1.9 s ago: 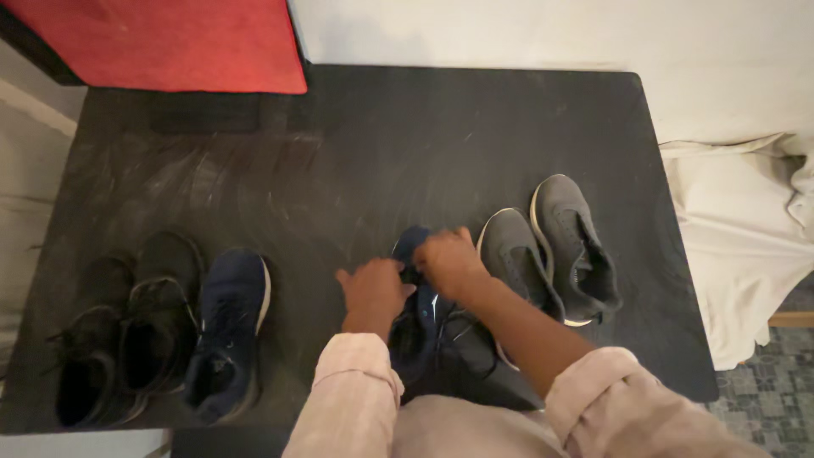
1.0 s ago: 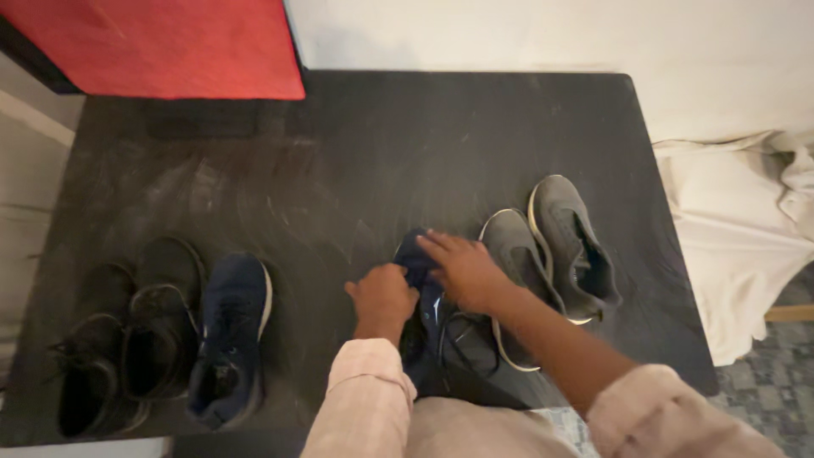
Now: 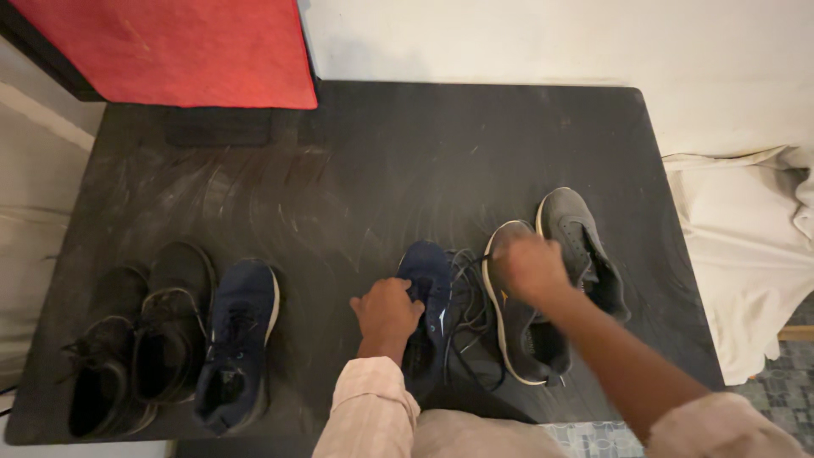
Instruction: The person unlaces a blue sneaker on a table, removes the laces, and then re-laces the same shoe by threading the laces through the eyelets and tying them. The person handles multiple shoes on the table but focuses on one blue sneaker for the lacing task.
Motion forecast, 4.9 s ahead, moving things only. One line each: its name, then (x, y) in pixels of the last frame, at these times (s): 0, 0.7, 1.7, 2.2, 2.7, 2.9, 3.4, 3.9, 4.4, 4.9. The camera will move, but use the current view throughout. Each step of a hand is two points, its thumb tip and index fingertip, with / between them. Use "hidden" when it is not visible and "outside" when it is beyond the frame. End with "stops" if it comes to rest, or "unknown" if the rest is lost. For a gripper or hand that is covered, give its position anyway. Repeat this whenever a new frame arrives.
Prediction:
navy blue sneaker: (426, 316) (425, 321) (423, 335) (410, 326) (420, 318) stops
navy shoelace: (468, 261) (435, 278) (445, 198) (283, 276) (324, 255) (342, 256) (425, 224) (458, 290) (454, 248) (463, 270)
left hand: (417, 307)/(405, 285) (420, 308)/(416, 271) (454, 217)/(456, 215) (288, 186)/(279, 187) (262, 260)/(258, 250) (303, 254)/(303, 256) (417, 192)/(426, 196) (470, 269)/(475, 277) (431, 275)/(429, 262) (400, 305)/(390, 286)
right hand: (493, 255)/(496, 245) (429, 284)/(433, 276) (449, 201)/(449, 198) (428, 309)/(435, 275) (429, 274)/(431, 276) (434, 279)/(439, 280) (419, 384)/(400, 366) (454, 286)/(438, 283) (495, 228)/(503, 253) (537, 278)/(530, 262)

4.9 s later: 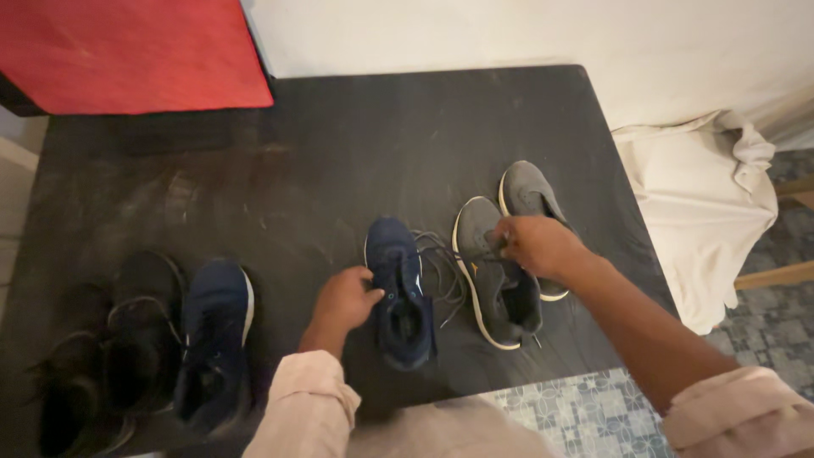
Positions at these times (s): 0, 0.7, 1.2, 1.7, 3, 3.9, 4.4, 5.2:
navy shoelace: (439, 252) (420, 252) (356, 246) (295, 261) (414, 240) (419, 261) (412, 258) (421, 246)
left hand: (381, 293)/(369, 275) (370, 276)/(366, 280) (346, 234)/(331, 240) (212, 223)/(178, 235) (391, 294)/(397, 250) (389, 300)/(373, 257) (393, 295)/(387, 267) (398, 292)/(386, 251)
right hand: (509, 252)/(501, 237) (490, 244)/(489, 244) (417, 260)/(420, 237) (420, 265)/(425, 270) (454, 229)/(447, 208) (445, 258)/(441, 236) (411, 271)/(409, 259) (424, 270)/(419, 251)

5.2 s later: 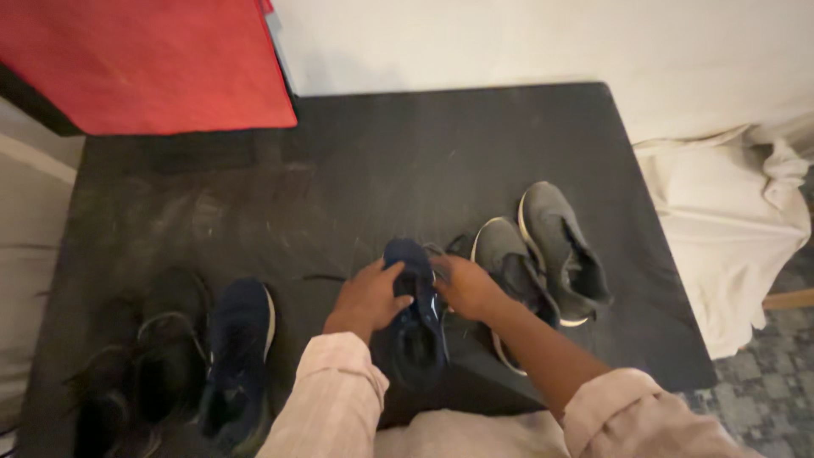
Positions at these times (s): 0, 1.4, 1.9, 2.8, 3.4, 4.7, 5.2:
navy blue sneaker: (416, 312) (410, 309) (409, 313) (416, 312) (411, 332) stops
navy shoelace: (432, 257) (441, 249) (443, 258) (448, 259) (441, 258) (385, 230) (383, 232)
left hand: (410, 302)/(398, 262) (408, 302)/(400, 260) (406, 304)/(399, 261) (411, 303)/(399, 263) (448, 269)/(442, 247) (382, 232)/(378, 234) (341, 262)/(334, 252)
right hand: (435, 281)/(431, 262) (421, 279)/(422, 255) (460, 261)/(463, 258) (449, 270)/(450, 267) (453, 250)/(451, 248) (392, 228)/(393, 224) (419, 218)/(431, 212)

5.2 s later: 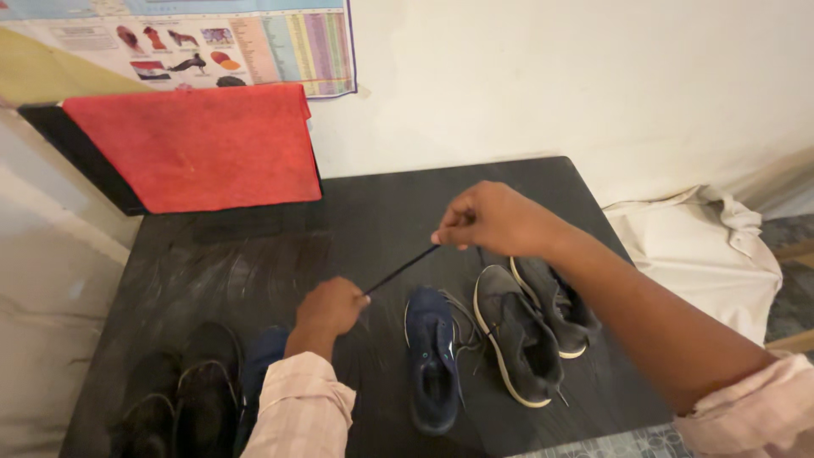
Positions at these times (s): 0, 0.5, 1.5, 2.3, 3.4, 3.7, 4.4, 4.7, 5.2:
navy shoelace: (407, 265) (412, 228) (420, 219) (433, 201) (415, 229) (418, 229) (396, 241) (395, 247) (408, 230)
left hand: (370, 299)/(363, 293) (415, 232)/(425, 241) (400, 228)/(414, 246) (459, 211)/(459, 197) (400, 225)/(396, 217) (412, 224)/(409, 214) (396, 237)/(396, 238) (399, 224)/(402, 228) (404, 230)/(406, 228)
right hand: (438, 239)/(445, 238) (425, 217)/(428, 218) (431, 199)/(433, 201) (404, 124)/(388, 119) (477, 249)/(473, 251) (466, 249)/(457, 238) (425, 233)/(417, 235) (417, 209)/(422, 200) (411, 184)/(420, 178)

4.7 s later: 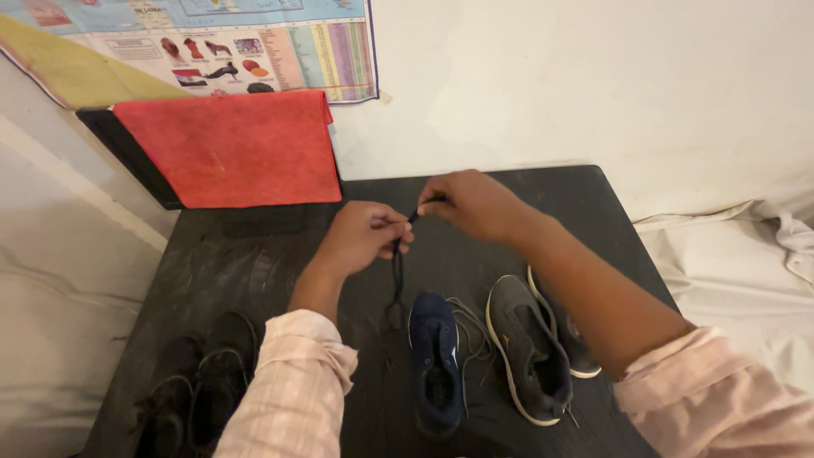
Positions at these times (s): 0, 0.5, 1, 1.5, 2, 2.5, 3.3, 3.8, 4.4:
navy shoelace: (399, 248) (412, 233) (411, 202) (421, 218) (433, 234) (424, 219) (380, 256) (390, 329) (379, 303)
left hand: (405, 226)/(408, 230) (410, 232)/(413, 230) (406, 214)/(406, 214) (420, 219)/(415, 223) (448, 240)/(435, 207) (376, 230)/(381, 225) (364, 215)/(360, 212) (387, 294)/(375, 321) (372, 294)/(379, 301)
right hand: (420, 212)/(427, 204) (412, 189)/(423, 182) (424, 169)/(429, 169) (409, 172)/(436, 183) (405, 170)/(414, 180) (490, 190)/(497, 205) (399, 282)/(384, 293) (388, 347)/(391, 357) (384, 322)/(400, 318)

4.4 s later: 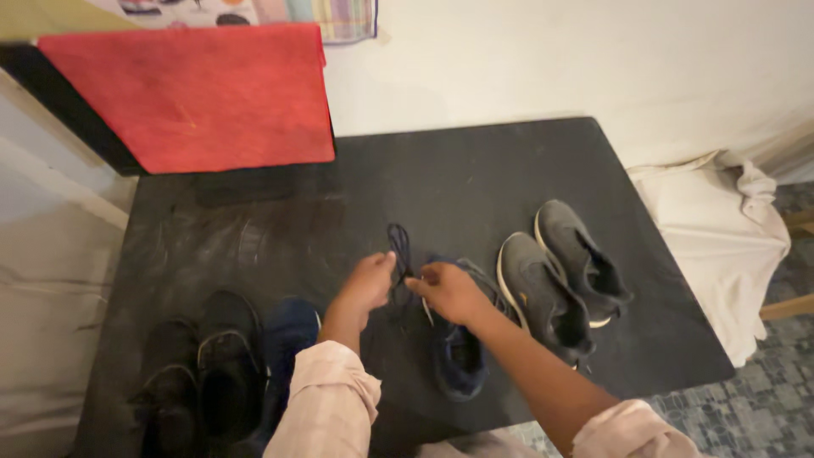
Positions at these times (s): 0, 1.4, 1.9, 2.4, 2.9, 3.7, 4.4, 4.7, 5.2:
navy blue sneaker: (455, 331) (458, 270) (475, 264) stops
navy shoelace: (401, 261) (406, 270) (409, 272) (413, 253) (414, 240) (423, 261) stops
grey sneaker: (544, 299) (544, 299) (544, 299) (544, 299) (544, 299) (541, 273) (535, 269) (525, 270) (533, 260)
grey sneaker: (580, 262) (580, 262) (580, 262) (580, 262) (580, 229) (586, 240) (636, 245) (643, 244) (660, 242)
left hand: (392, 252)/(395, 259) (424, 329)/(416, 307) (382, 324)/(367, 298) (454, 280)/(408, 274) (467, 254)/(436, 252) (570, 294)/(552, 259) (590, 320)/(567, 302) (581, 318)/(556, 310) (617, 291)/(595, 269)
right hand: (410, 281)/(423, 276) (449, 314)/(453, 254) (442, 323)/(424, 281) (509, 262)/(528, 233) (573, 258)/(600, 236) (603, 295)/(605, 270) (661, 293)/(654, 281) (659, 297)/(655, 272) (650, 294)/(659, 268)

